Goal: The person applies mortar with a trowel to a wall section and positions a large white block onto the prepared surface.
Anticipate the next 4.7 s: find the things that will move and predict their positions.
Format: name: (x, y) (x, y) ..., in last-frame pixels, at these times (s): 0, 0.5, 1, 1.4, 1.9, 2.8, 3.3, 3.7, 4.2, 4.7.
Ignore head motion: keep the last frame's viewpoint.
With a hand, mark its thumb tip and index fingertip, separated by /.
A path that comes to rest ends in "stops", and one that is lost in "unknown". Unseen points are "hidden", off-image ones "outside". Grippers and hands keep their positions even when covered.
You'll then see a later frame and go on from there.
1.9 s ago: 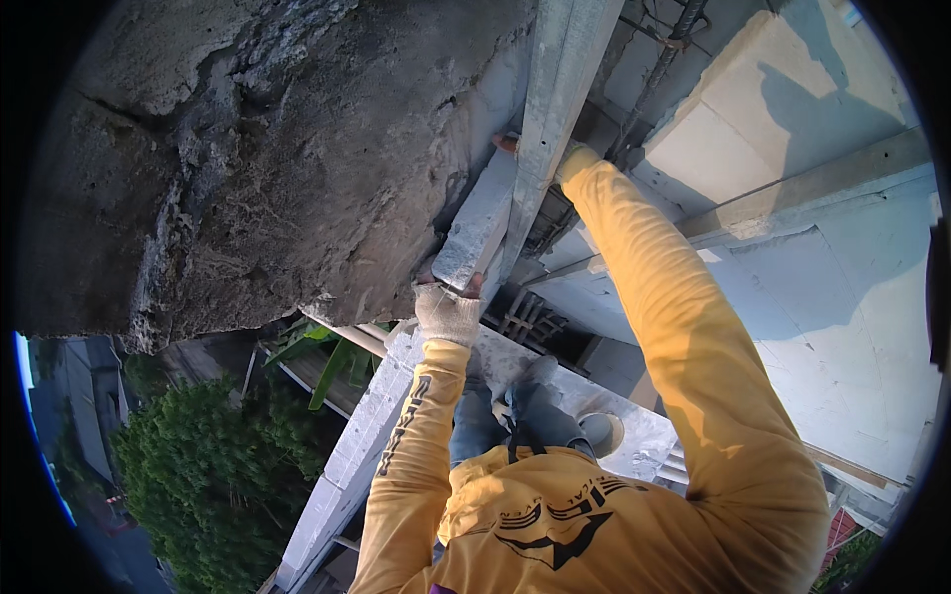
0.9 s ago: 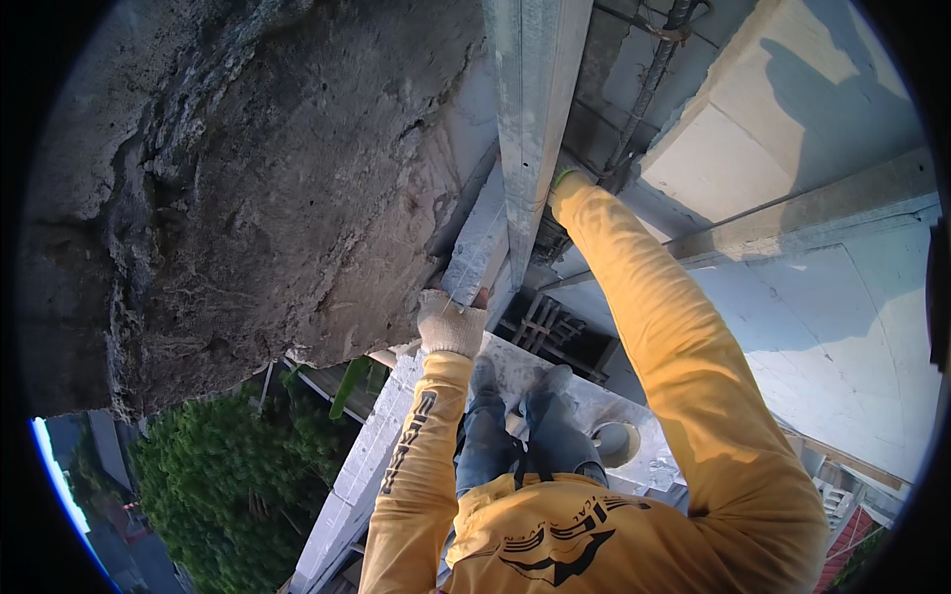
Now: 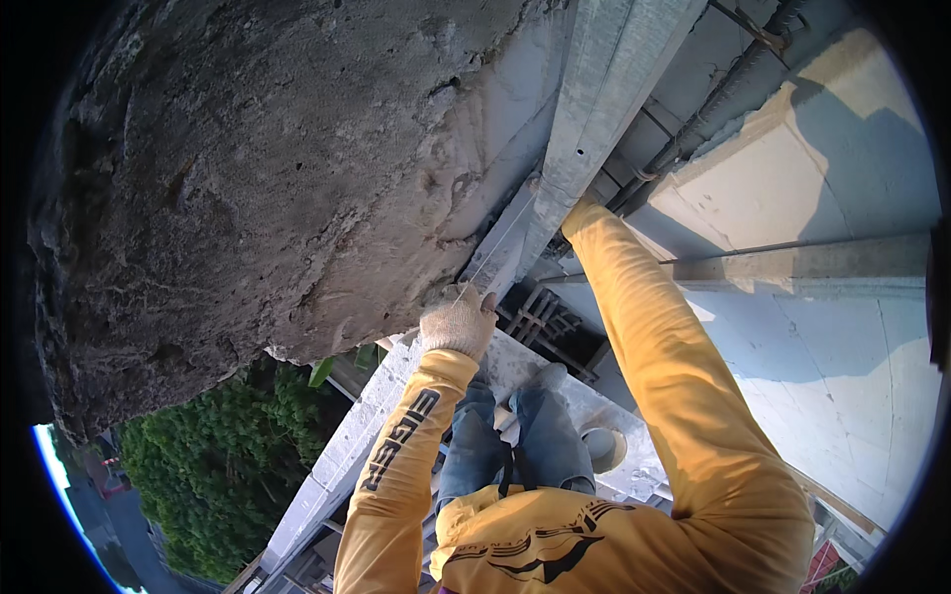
left hand: (492, 303)/(466, 299) (493, 297)/(501, 299) (478, 283)/(479, 281) (481, 293)/(484, 289) (482, 290)/(464, 282) (480, 292)/(465, 286) (464, 303)/(461, 285) (467, 309)/(466, 284) (477, 308)/(476, 282) (487, 313)/(475, 291)
right hand: (538, 187)/(536, 170) (540, 185)/(547, 174) (534, 193)/(540, 186) (526, 192)/(536, 174) (538, 191)/(544, 177) (545, 188)/(551, 182) (528, 190)/(536, 190) (532, 191)/(542, 182) (550, 186)/(555, 185) (574, 238)/(578, 236)

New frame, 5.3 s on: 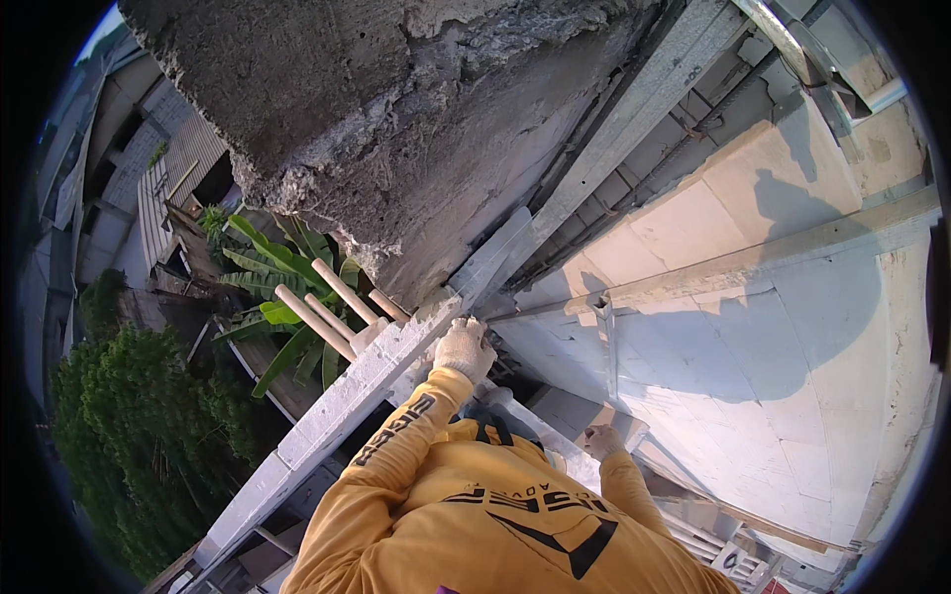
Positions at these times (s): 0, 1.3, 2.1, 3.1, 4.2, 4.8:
left hand: (482, 341)/(480, 331) (379, 433)/(369, 428) (359, 451)/(330, 441) (429, 511)/(434, 512) (490, 535)/(495, 534) (528, 497)/(535, 493)
right hand: (589, 434)/(585, 433) (568, 407)/(564, 410) (483, 337)/(485, 334) (339, 471)/(307, 451) (371, 460)/(365, 472) (366, 469)/(361, 474)

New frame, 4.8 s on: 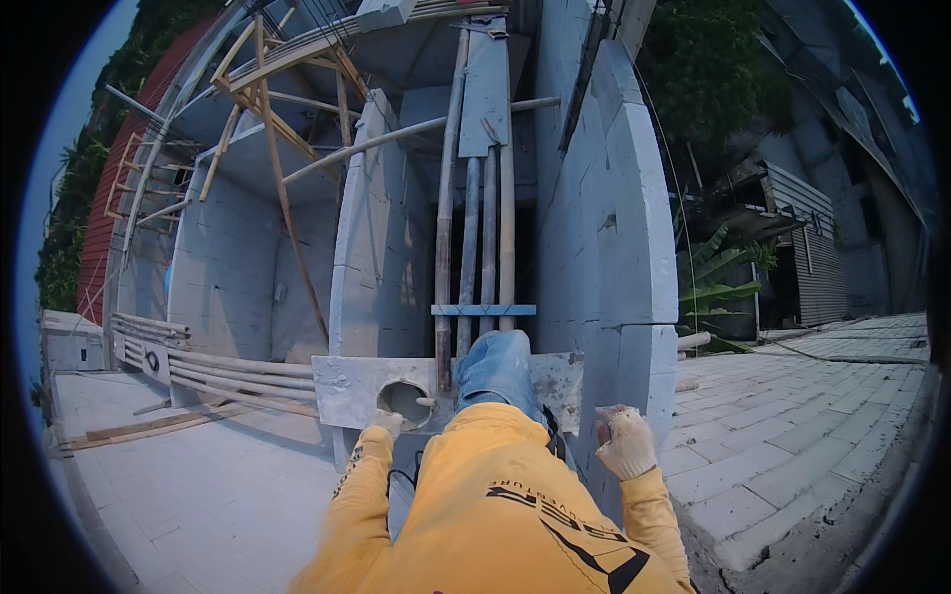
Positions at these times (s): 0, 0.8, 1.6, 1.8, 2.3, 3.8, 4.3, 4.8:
left hand: (400, 419)/(395, 422) (358, 294)/(363, 294) (348, 273)/(352, 276) (358, 250)/(360, 255) (424, 87)/(423, 92) (612, 4)/(616, 2) (618, 11)/(623, 14) (606, 12)/(613, 13)
right hand: (605, 428)/(603, 413) (575, 301)/(578, 288) (574, 195)/(574, 192) (559, 153)/(560, 151) (578, 105)/(580, 104) (587, 45)/(600, 49) (583, 42)/(598, 46) (592, 32)/(605, 35)

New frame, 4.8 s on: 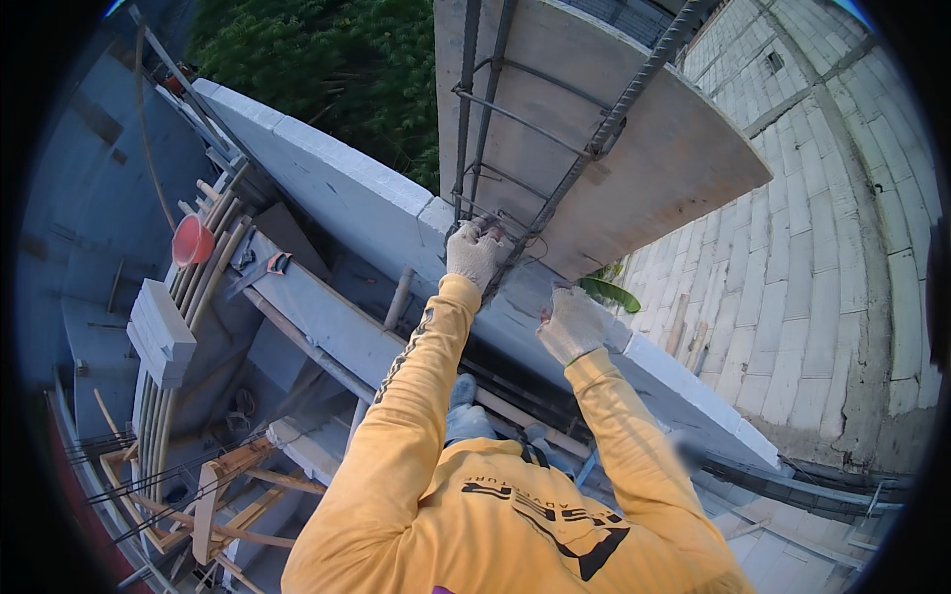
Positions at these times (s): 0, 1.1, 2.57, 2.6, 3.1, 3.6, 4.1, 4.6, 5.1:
left hand: (492, 231)/(495, 217) (350, 435)/(329, 435) (361, 447)/(363, 449) (354, 445)/(356, 446) (236, 420)/(240, 420) (351, 469)/(361, 472) (280, 433)/(282, 431) (282, 439)/(286, 442) (237, 413)/(240, 416)
right hand: (548, 318)/(557, 302) (569, 402)/(571, 387) (525, 341)/(524, 333) (516, 335)/(514, 327) (390, 245)/(393, 241) (332, 243)/(335, 244) (312, 215)/(315, 218) (310, 213)/(315, 215) (282, 210)/(286, 210)

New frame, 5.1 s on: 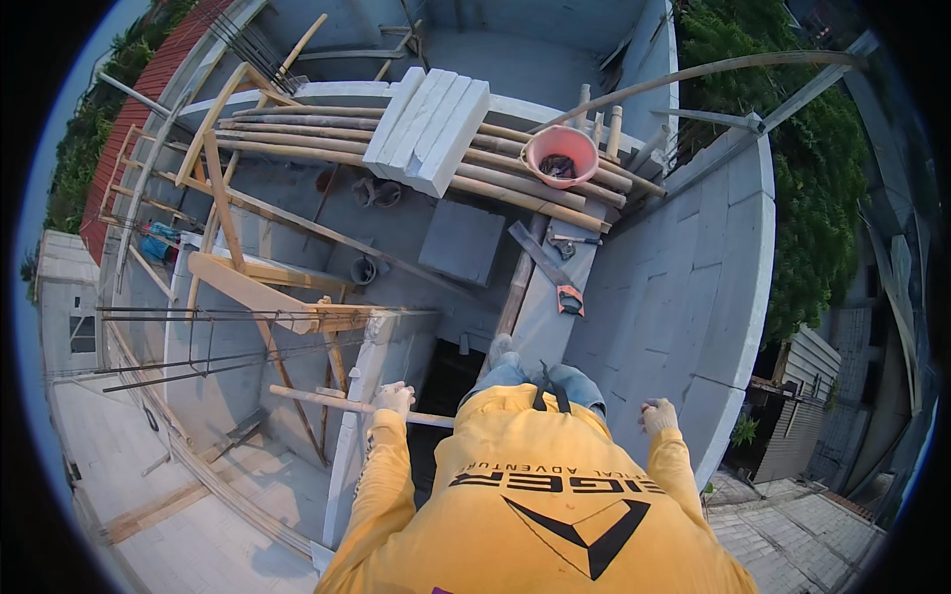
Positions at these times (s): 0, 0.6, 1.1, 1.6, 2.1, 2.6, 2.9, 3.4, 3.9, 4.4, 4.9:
large white block: (453, 135) (453, 135) (453, 135) (453, 135) (453, 135) (462, 134) (469, 127) (468, 120) (462, 127) (472, 110) (555, 122)
left hand: (404, 388)/(401, 382) (398, 356)/(399, 354) (413, 290)/(412, 283) (433, 248)/(408, 254) (447, 182)/(424, 180) (437, 189)/(415, 182) (453, 186)/(431, 179) (460, 163)/(432, 153) (455, 154)/(434, 143) (449, 128)/(435, 116) (499, 94)/(510, 79)
right hand: (647, 406)/(646, 402) (631, 402)/(632, 402) (660, 316)/(658, 313) (673, 325)/(668, 325) (659, 291)/(652, 297) (640, 283)/(636, 290) (629, 265)/(625, 271) (601, 224)/(604, 236) (600, 215)/(600, 224) (558, 144)/(563, 143) (527, 99)/(528, 86)

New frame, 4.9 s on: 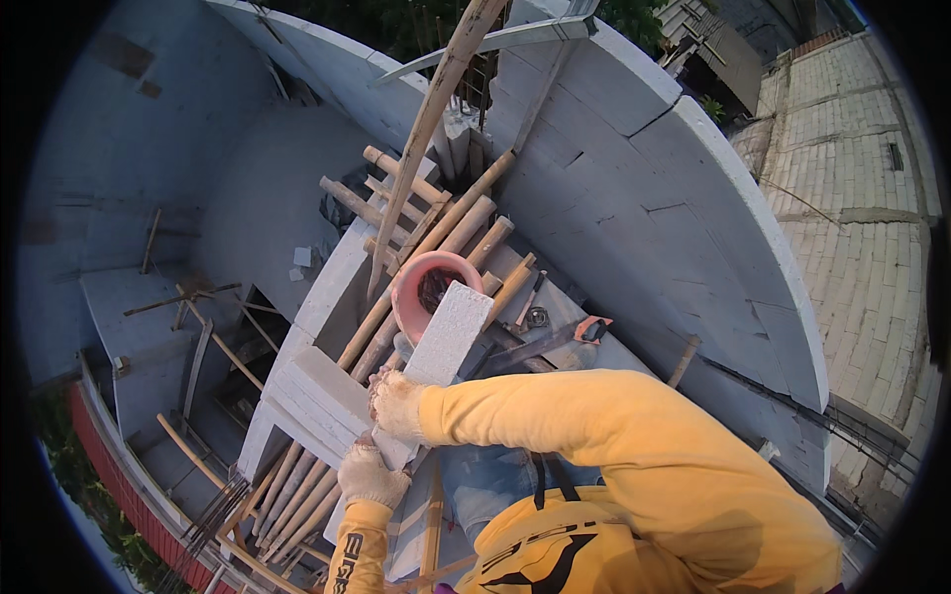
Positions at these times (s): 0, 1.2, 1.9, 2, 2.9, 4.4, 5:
large white block: (434, 371) (751, 425) (817, 239) (814, 198) (739, 114) (731, 120) (761, 122)
left hand: (403, 468)/(368, 437) (589, 390)/(564, 377) (763, 223)/(753, 243) (778, 189)/(753, 213) (710, 110)/(688, 146) (699, 129)/(686, 154) (551, 162)/(546, 168)
right hand: (409, 428)/(378, 407) (745, 461)/(763, 441) (849, 321)/(862, 284) (854, 278)/(864, 239) (799, 178)/(807, 137) (786, 193)/(798, 140) (781, 227)/(789, 200)

